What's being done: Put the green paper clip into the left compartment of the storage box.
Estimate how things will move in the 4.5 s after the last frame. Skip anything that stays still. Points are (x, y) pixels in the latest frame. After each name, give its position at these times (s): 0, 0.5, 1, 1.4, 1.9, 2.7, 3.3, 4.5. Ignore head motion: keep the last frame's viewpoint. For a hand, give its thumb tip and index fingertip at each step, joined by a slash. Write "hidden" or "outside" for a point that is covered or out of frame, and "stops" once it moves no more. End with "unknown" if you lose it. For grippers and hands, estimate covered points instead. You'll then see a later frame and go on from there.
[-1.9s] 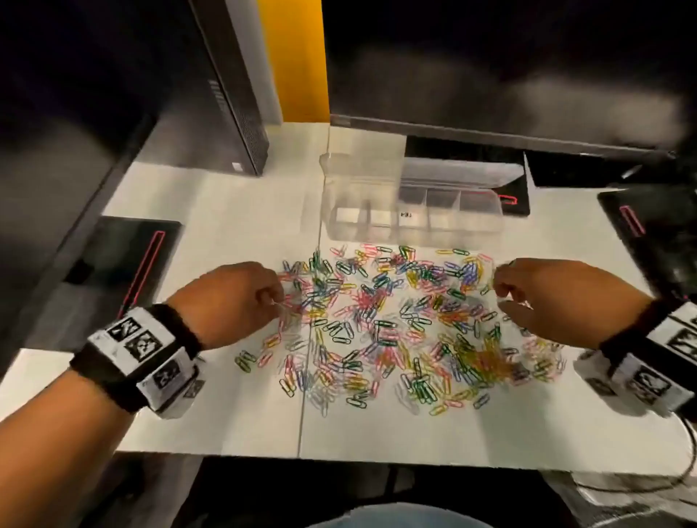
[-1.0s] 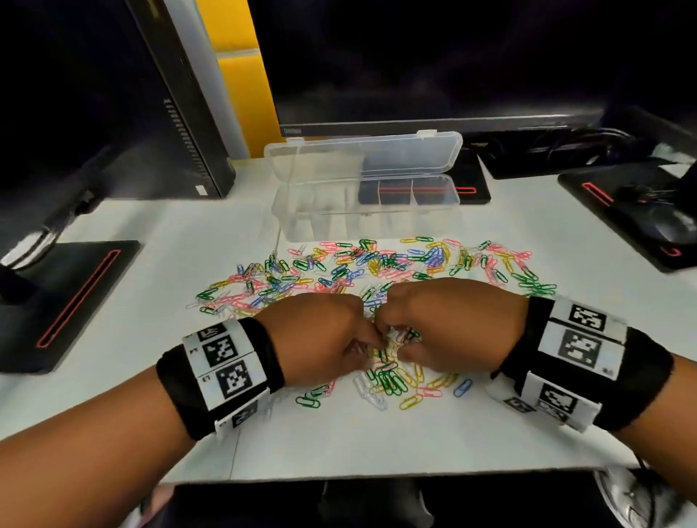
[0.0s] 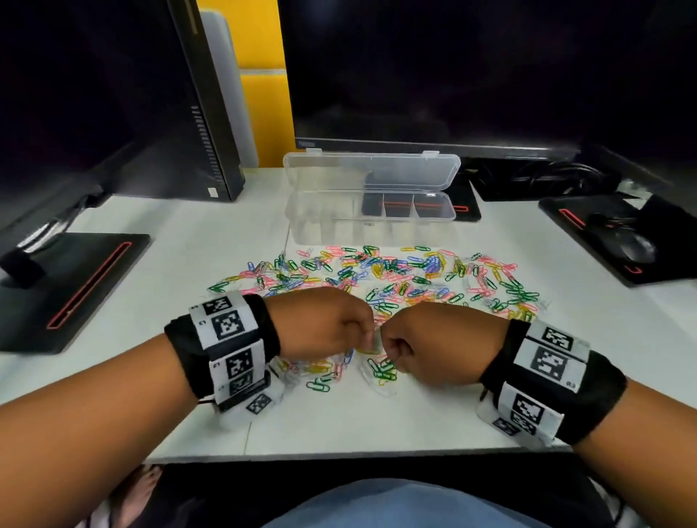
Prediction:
small bunch of green paper clips: hidden hidden (359, 313) hidden hidden hidden (300, 201) (300, 222)
left hand: (355, 329)/(368, 344) (385, 372)/(383, 363) (357, 313)/(357, 305) (378, 336)/(367, 334) (361, 361)/(369, 348) (337, 235)/(319, 247) (295, 188)/(300, 175) (193, 335)/(209, 319)
right hand: (400, 352)/(402, 360) (421, 309)/(412, 311) (410, 339)/(411, 348) (424, 338)/(431, 328) (387, 351)/(403, 351) (386, 261)/(399, 259) (308, 185)/(304, 184) (337, 262)/(332, 263)

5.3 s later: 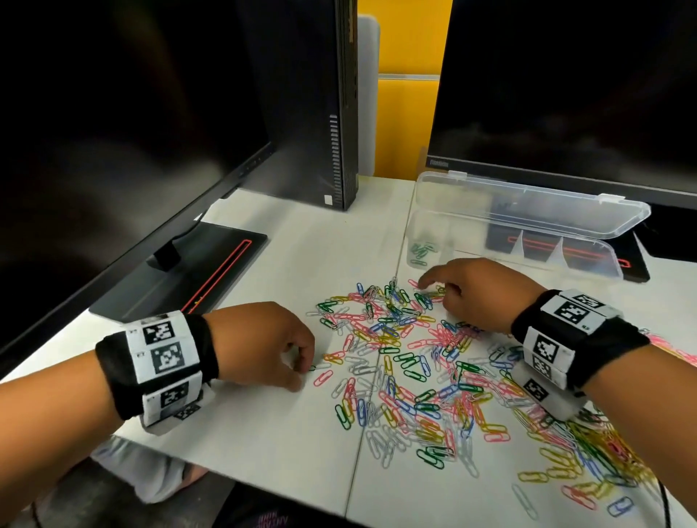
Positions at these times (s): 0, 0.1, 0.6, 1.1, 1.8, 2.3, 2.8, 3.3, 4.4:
green paper clip: (310, 368) (316, 366) (314, 343) hidden hidden hidden hidden hidden hidden
left hand: (306, 384)/(306, 372) (309, 380)/(312, 369) (318, 354)/(297, 341) (315, 328)/(313, 334) (307, 340)/(299, 342) (324, 300)/(326, 308) (324, 321)/(313, 322) (330, 293)/(327, 295) (422, 214)/(425, 219)
right hand: (446, 290)/(417, 291) (443, 292)/(410, 294) (439, 288)/(434, 295) (431, 303)/(420, 293) (441, 298)/(448, 301) (438, 300)/(432, 303) (437, 299)/(455, 302) (390, 303)/(417, 309) (440, 210)/(438, 206)

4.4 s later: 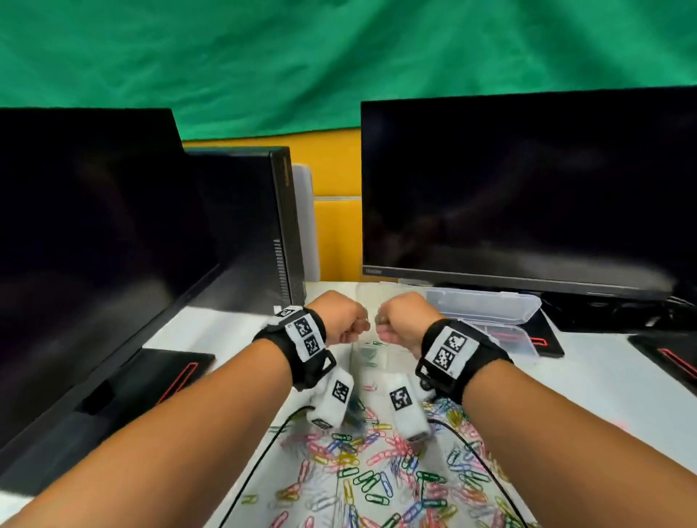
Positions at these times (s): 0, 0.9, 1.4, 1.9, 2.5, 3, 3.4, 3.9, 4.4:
green paper clip: (267, 447) (267, 447) (267, 447) (267, 447) (267, 447) (276, 427) hidden hidden hidden
left hand: (364, 319)/(367, 324) (313, 409)/(311, 411) (317, 397)/(319, 400) (324, 398)/(332, 393) (284, 381)/(299, 379) (276, 418)/(269, 421) (280, 407)/(267, 401) (285, 389)/(278, 382) (314, 404)/(324, 402)
right hand: (379, 314)/(377, 311) (359, 390)/(337, 397) (347, 393)/(331, 393) (346, 385)/(346, 389) (354, 397)/(342, 396) (341, 390)/(344, 395) (352, 375)/(351, 385) (357, 382)/(361, 385) (361, 381)/(356, 387)

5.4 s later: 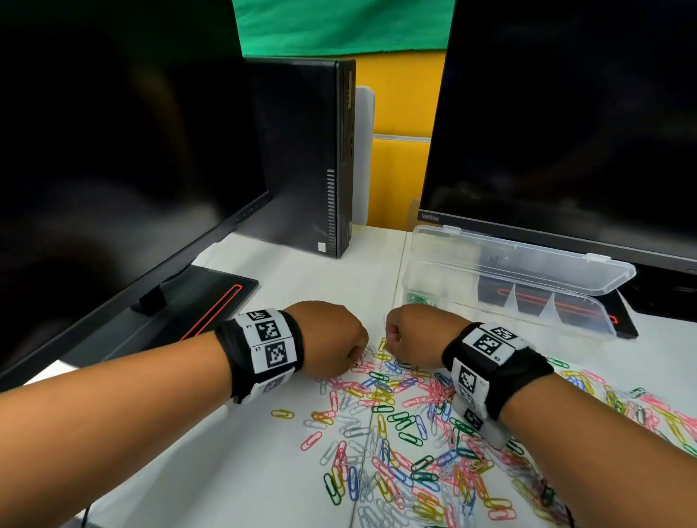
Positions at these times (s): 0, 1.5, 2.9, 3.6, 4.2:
left hand: (350, 353)/(351, 358) (394, 367)/(392, 351) (372, 381)/(365, 369) (380, 380)/(382, 358) (388, 407)/(386, 391)
right hand: (389, 338)/(396, 342) (433, 337)/(431, 346) (413, 347)/(418, 356) (410, 363)/(414, 362) (432, 362)/(423, 353)

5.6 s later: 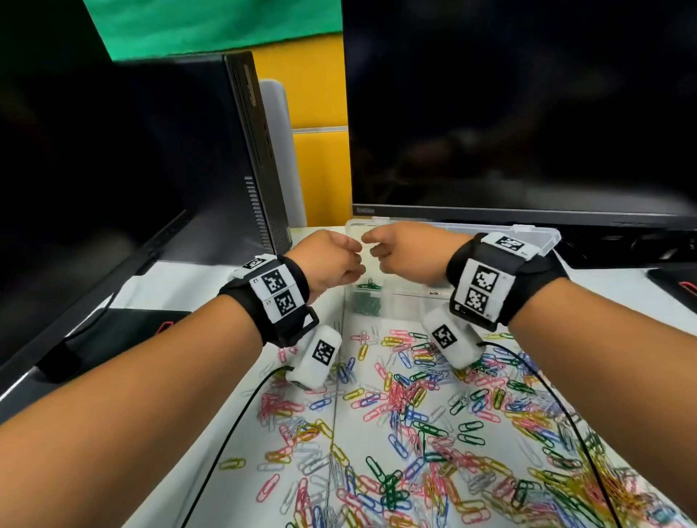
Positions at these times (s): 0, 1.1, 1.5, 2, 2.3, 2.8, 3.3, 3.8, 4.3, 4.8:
left hand: (357, 267)/(360, 254) (394, 351)/(419, 337) (409, 350)/(413, 351) (404, 346)/(416, 339) (398, 348)/(402, 360) (420, 351)/(421, 349) (386, 342)/(383, 343) (394, 332)/(409, 340) (416, 343)/(409, 346) (397, 353)/(381, 353)
right hand: (382, 260)/(363, 247) (437, 352)/(417, 340) (473, 341)/(450, 342) (464, 344)/(460, 349) (457, 345)/(460, 351) (449, 352)/(439, 353) (455, 345)/(465, 341) (443, 352)/(453, 351) (446, 350)/(445, 356) (449, 347)/(432, 343)

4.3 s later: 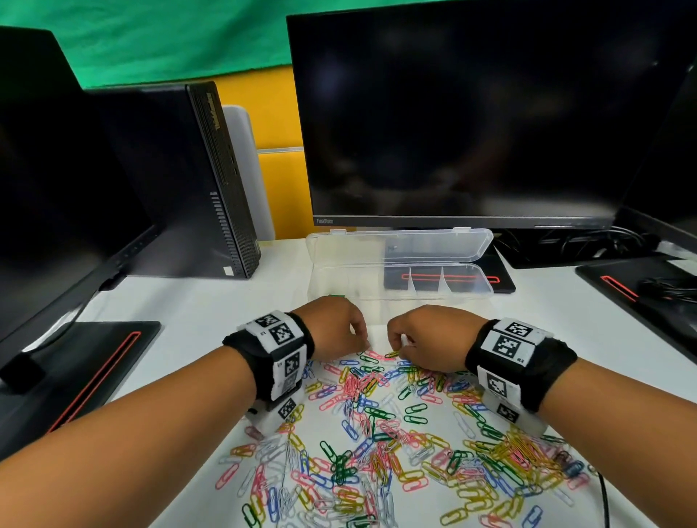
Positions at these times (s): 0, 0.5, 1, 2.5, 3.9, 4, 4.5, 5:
left hand: (369, 338)/(364, 342) (353, 350)/(340, 351) (337, 274)/(334, 269) (363, 359)/(361, 360) (352, 358)/(350, 363) (351, 355)/(348, 362) (354, 358)/(351, 358) (370, 365)/(369, 362)
right hand: (396, 343)/(396, 349) (399, 341)/(385, 339) (407, 338)/(409, 341) (415, 344)/(420, 351) (397, 362)/(400, 357) (395, 369)/(399, 366) (422, 339)/(423, 336) (444, 337)/(455, 340)

